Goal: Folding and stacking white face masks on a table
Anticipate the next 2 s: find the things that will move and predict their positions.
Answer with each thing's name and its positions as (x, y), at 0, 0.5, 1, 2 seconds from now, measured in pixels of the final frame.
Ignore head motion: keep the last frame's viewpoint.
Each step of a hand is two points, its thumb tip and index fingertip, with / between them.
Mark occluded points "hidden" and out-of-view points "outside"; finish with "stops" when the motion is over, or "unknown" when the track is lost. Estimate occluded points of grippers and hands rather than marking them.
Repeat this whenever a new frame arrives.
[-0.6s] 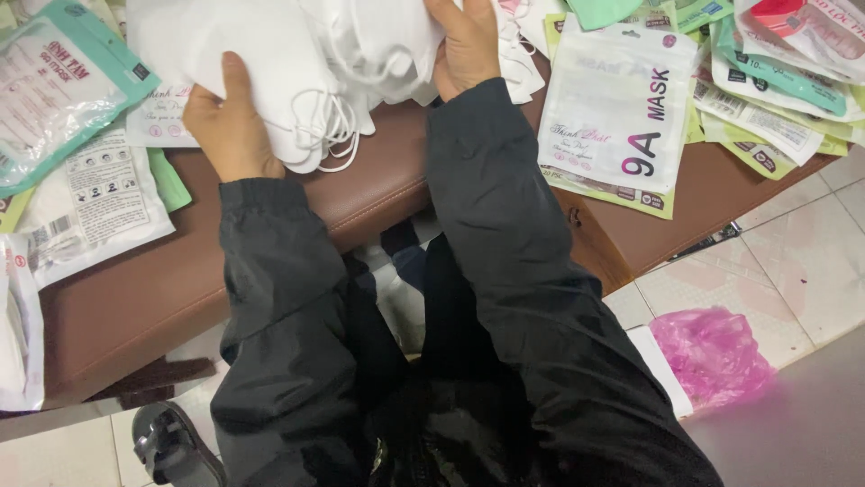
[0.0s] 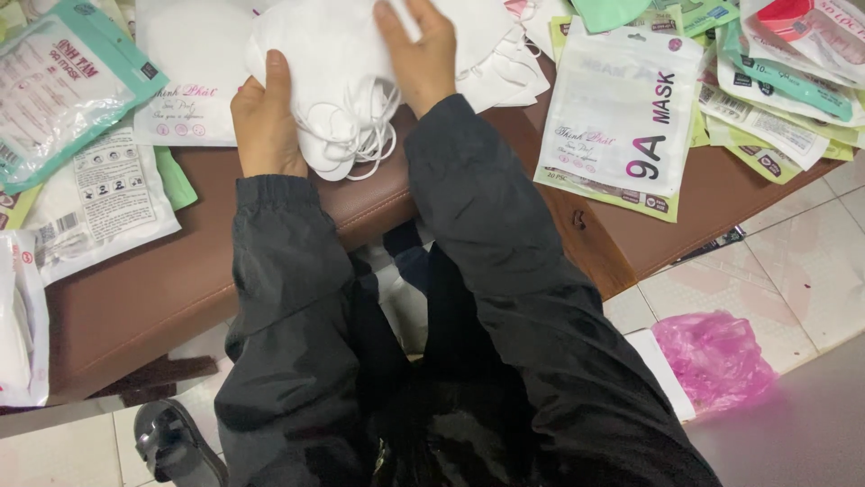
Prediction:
stack of white face masks: (322, 84) (319, 84) (303, 83) (271, 67)
white face mask: (338, 43) (319, 49) (301, 64) hidden
left hand: (274, 52)/(290, 76) (262, 51)/(290, 62) (245, 41)/(282, 37) (225, 57)/(222, 77)
right hand: (381, 4)/outside (362, 12)/(367, 3) (321, 37)/(328, 34) outside

